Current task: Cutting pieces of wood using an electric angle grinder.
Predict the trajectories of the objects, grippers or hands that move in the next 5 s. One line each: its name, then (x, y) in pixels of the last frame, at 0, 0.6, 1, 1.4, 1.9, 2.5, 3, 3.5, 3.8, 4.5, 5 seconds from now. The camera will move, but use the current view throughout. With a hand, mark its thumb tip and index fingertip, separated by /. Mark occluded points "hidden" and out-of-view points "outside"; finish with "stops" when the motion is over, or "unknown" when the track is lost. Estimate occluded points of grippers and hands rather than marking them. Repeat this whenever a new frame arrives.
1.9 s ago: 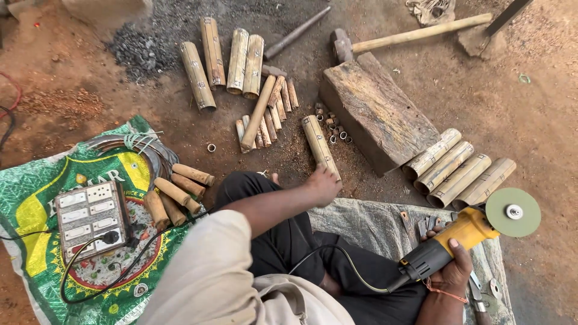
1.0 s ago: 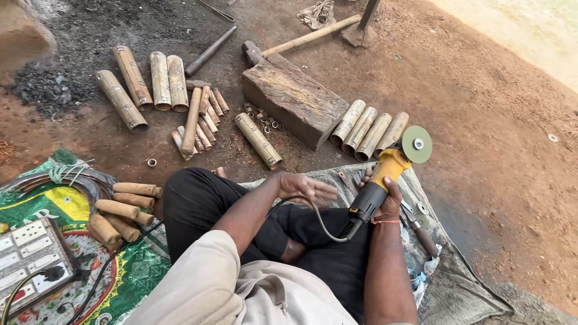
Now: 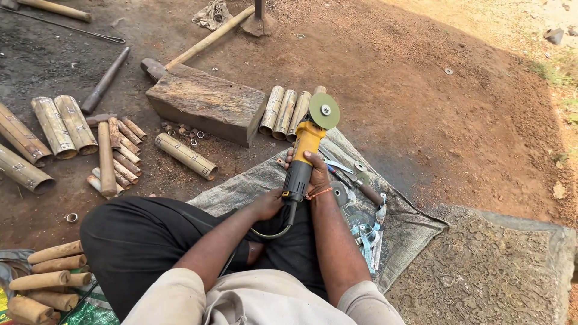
yellow and black angle grinder: (306, 147) (308, 146) (299, 149) (256, 123) (241, 125) stops
left hand: (282, 195)/(281, 189) (279, 192)/(278, 192) (279, 176)/(270, 182) (248, 123)/(261, 126) (240, 121)/(251, 129) stops
right hand: (306, 152)/(295, 145) (307, 147)/(298, 141) (296, 152)/(290, 150) (248, 130)/(253, 119) (244, 138)/(247, 120) (248, 136)/(250, 120) stops

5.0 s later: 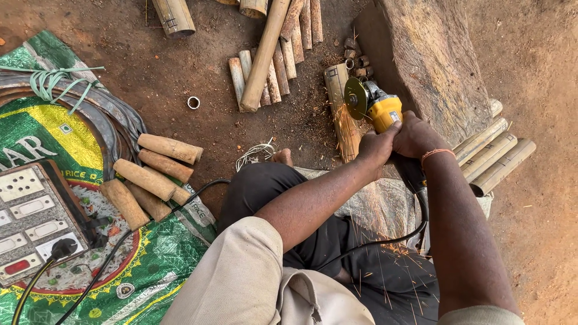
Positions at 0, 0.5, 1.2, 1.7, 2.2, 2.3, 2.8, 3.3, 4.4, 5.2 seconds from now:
yellow and black angle grinder: (387, 119) (388, 118) (385, 118) (386, 119) (386, 118) (386, 117) (386, 118) (408, 136) (399, 152) (413, 152)
left hand: (396, 125)/(392, 134) (398, 125)/(395, 133) (396, 123)/(394, 135) (396, 125)/(393, 136) (396, 123)/(397, 136) (395, 123)/(396, 136) (395, 124)/(396, 138) (417, 143)/(412, 151) (409, 158)/(406, 170) (424, 163)/(414, 162)
right hand: (387, 142)/(405, 124) (390, 144)/(407, 125) (387, 142)/(406, 122) (383, 150)/(406, 126) (384, 148)/(407, 124) (384, 148)/(407, 125) (381, 152)/(405, 126) (405, 157)/(422, 140) (403, 173)/(418, 158) (406, 180)/(425, 159)

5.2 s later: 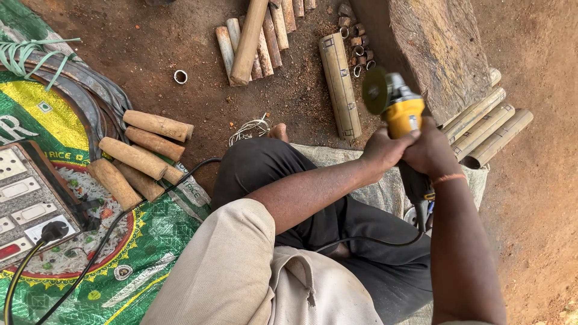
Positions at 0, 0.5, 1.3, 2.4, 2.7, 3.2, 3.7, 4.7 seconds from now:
yellow and black angle grinder: (405, 125) (403, 125) (394, 83) (395, 99) (392, 99) (389, 100) stops
tan tube with black markings: (340, 87) (340, 87) (327, 71) stops
left hand: (415, 135)/(406, 135) (424, 133)/(419, 123) (416, 90)/(411, 84) (409, 103)/(409, 112) (407, 102)/(408, 111) (404, 103)/(402, 116) stops
right hand: (397, 153)/(416, 131) (386, 149)/(414, 118) (389, 113)/(380, 105) (393, 135)/(410, 90) (392, 136)/(409, 89) (392, 137)/(406, 101) (389, 137)/(404, 92) (390, 136)/(400, 98)

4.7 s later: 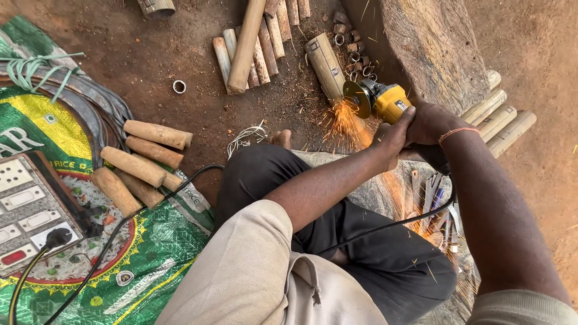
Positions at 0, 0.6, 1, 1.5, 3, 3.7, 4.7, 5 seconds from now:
yellow and black angle grinder: (395, 108) (396, 109) (396, 109) (397, 110) (387, 87) (385, 86) (398, 136) (404, 133)
left hand: (411, 110)/(410, 123) (412, 112)/(413, 126) (413, 113)/(413, 126) (413, 114)/(414, 127) (400, 91)/(401, 104) (399, 92)/(401, 106) (411, 143)/(414, 153) (417, 138)/(419, 151)
right hand: (400, 145)/(410, 107) (401, 144)/(414, 111) (401, 146)/(415, 109) (402, 146)/(414, 112) (392, 116)/(406, 91) (389, 119)/(407, 90) (401, 160)/(420, 141) (404, 159)/(425, 137)

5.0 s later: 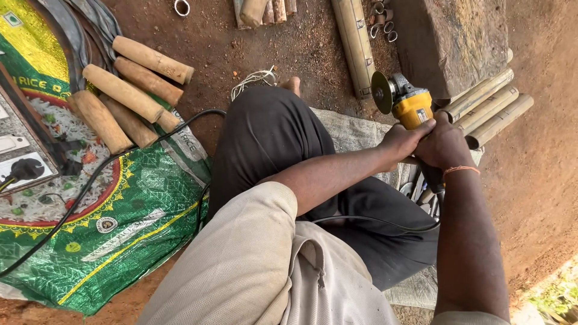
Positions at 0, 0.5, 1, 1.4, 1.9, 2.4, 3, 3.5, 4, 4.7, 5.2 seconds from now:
yellow and black angle grinder: (415, 116) (416, 113) (417, 113) (417, 113) (417, 112) (418, 110) (422, 111) (422, 110) (420, 108) (422, 110) (430, 109)
left hand: (431, 123)/(426, 137) (430, 120)/(427, 132) (431, 120)/(429, 132) (432, 120)/(428, 132) (431, 119)/(429, 131) (432, 117)/(428, 130) (433, 116)/(433, 130) (434, 114)/(435, 129) (433, 113)/(435, 129) (435, 114)/(435, 130) (441, 117)/(438, 125)
right hand: (411, 143)/(435, 123) (413, 143)/(437, 121) (412, 145)/(438, 122) (412, 145)/(439, 122) (412, 146)/(439, 120) (413, 144)/(439, 118) (416, 142)/(446, 121) (414, 145)/(445, 121) (414, 144)/(444, 119) (416, 144)/(447, 120) (424, 138)/(449, 118)

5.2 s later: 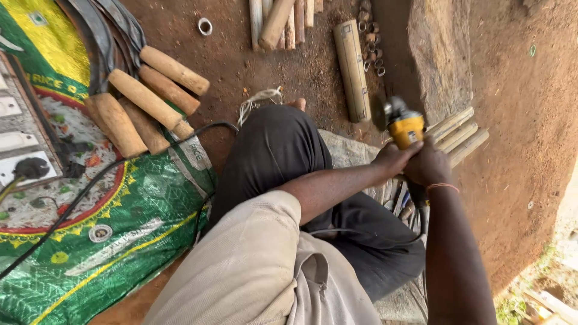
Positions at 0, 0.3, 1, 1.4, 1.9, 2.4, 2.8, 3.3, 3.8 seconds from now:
yellow and black angle grinder: (408, 135) (410, 134) (403, 135) (419, 116) (400, 49) stops
left hand: (419, 143)/(414, 150) (422, 142)/(416, 152) (413, 141)/(410, 153) (431, 125)/(427, 134) (414, 53)/(408, 69) stops
right hand: (403, 161)/(424, 145) (403, 161)/(426, 143) (398, 162)/(420, 145) (413, 142)/(434, 124) (398, 84)/(418, 64) (396, 80)/(418, 60) stops

